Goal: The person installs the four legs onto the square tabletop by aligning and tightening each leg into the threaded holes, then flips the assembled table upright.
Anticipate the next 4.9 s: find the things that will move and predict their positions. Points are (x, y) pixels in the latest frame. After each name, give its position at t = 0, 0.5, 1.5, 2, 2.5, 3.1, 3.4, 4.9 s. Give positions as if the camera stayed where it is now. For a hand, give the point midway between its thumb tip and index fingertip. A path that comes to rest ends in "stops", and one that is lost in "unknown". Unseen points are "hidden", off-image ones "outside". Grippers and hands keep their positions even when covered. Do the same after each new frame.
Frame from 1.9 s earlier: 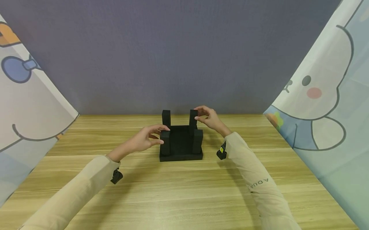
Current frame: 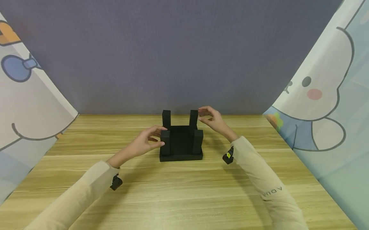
black table leg: (165, 142) (165, 142) (165, 142) (165, 142) (165, 142) (165, 140) (165, 139) (164, 129)
left hand: (163, 138) (164, 138) (163, 138) (162, 140) (162, 140) (162, 135) (161, 132) (158, 120)
right hand: (199, 114) (202, 119) (201, 137) (200, 140) (200, 141) (201, 136) (201, 133) (201, 120)

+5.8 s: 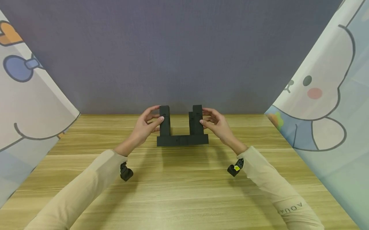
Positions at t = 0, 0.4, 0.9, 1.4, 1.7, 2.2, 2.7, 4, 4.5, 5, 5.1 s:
black square table: (182, 139) (182, 137) (181, 134) (180, 133) stops
black table leg: (165, 121) (164, 118) (165, 114) (164, 111) (164, 110) stops
left hand: (159, 111) (159, 109) (159, 108) (158, 109) (158, 109) (158, 108) (158, 109) (158, 125) stops
right hand: (201, 115) (200, 115) (199, 112) (198, 110) (198, 112) (198, 122) (199, 125) (197, 125) stops

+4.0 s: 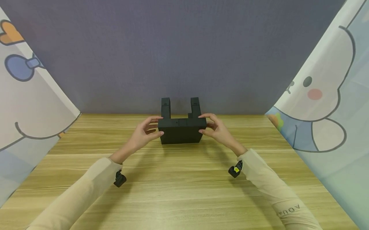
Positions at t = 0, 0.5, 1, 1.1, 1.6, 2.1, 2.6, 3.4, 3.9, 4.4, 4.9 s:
left hand: (160, 126) (160, 125) (160, 124) (160, 124) (160, 124) (160, 124) (160, 124) (158, 118) (158, 115) (159, 114) (159, 111)
right hand: (199, 126) (199, 125) (198, 123) (198, 123) (199, 123) (199, 122) (200, 122) (202, 117) (203, 114) (203, 112) (202, 111)

